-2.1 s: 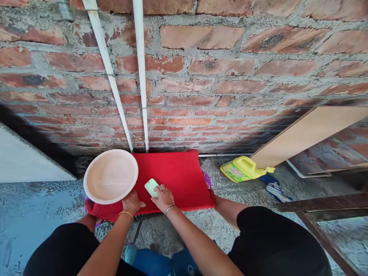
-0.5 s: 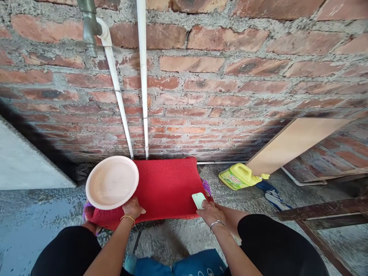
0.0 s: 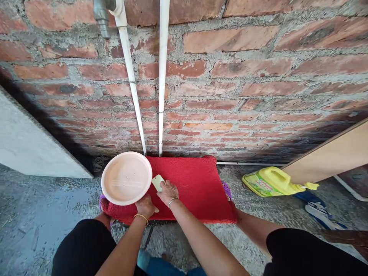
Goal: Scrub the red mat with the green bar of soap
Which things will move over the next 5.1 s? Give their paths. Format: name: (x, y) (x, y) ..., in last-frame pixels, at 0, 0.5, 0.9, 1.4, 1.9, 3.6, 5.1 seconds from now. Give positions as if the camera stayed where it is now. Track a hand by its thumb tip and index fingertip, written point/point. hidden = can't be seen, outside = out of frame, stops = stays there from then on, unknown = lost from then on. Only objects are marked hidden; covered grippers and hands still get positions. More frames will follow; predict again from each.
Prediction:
pale green bar of soap: (158, 182) (173, 177) (177, 176) (156, 172) (183, 169) (200, 164) (219, 175)
right hand: (160, 192)/(162, 186) (170, 185)/(174, 181) (176, 184)/(179, 180) (153, 180)/(157, 176) (179, 176)/(183, 173) (195, 170)/(198, 167) (210, 179)/(212, 176)

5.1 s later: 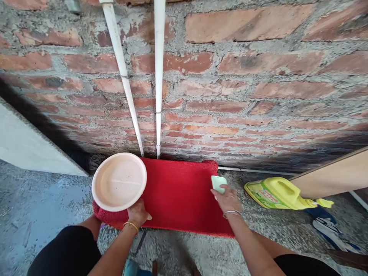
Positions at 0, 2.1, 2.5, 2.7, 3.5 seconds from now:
pale green bar of soap: (219, 184) (160, 209) (167, 212) (170, 213) (150, 208)
left hand: (148, 219)/(142, 206) (147, 220)/(142, 207) (147, 220)/(142, 207) (147, 220)/(142, 207) (133, 213)/(136, 205)
right hand: (208, 188)/(211, 184) (164, 222)/(165, 212) unknown

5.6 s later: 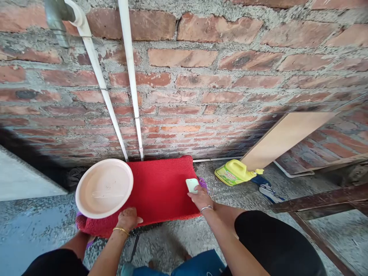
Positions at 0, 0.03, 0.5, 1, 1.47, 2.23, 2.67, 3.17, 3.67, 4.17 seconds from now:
pale green bar of soap: (185, 185) (186, 185) (142, 191) (204, 184) (143, 181) (135, 171) (176, 164) (146, 166) (163, 160) (169, 164)
left hand: (139, 219)/(135, 215) (138, 220)/(135, 216) (135, 221)/(135, 218) (139, 209)/(136, 202) (140, 206)/(140, 195) (139, 202)/(136, 192) stops

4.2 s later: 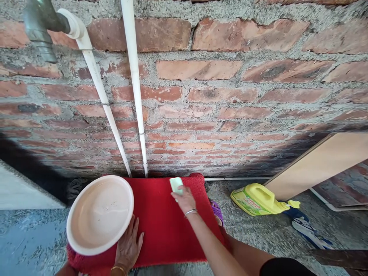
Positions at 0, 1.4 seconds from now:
pale green bar of soap: (177, 186) (170, 199)
right hand: (173, 194)/(176, 189) (170, 212)/(171, 204)

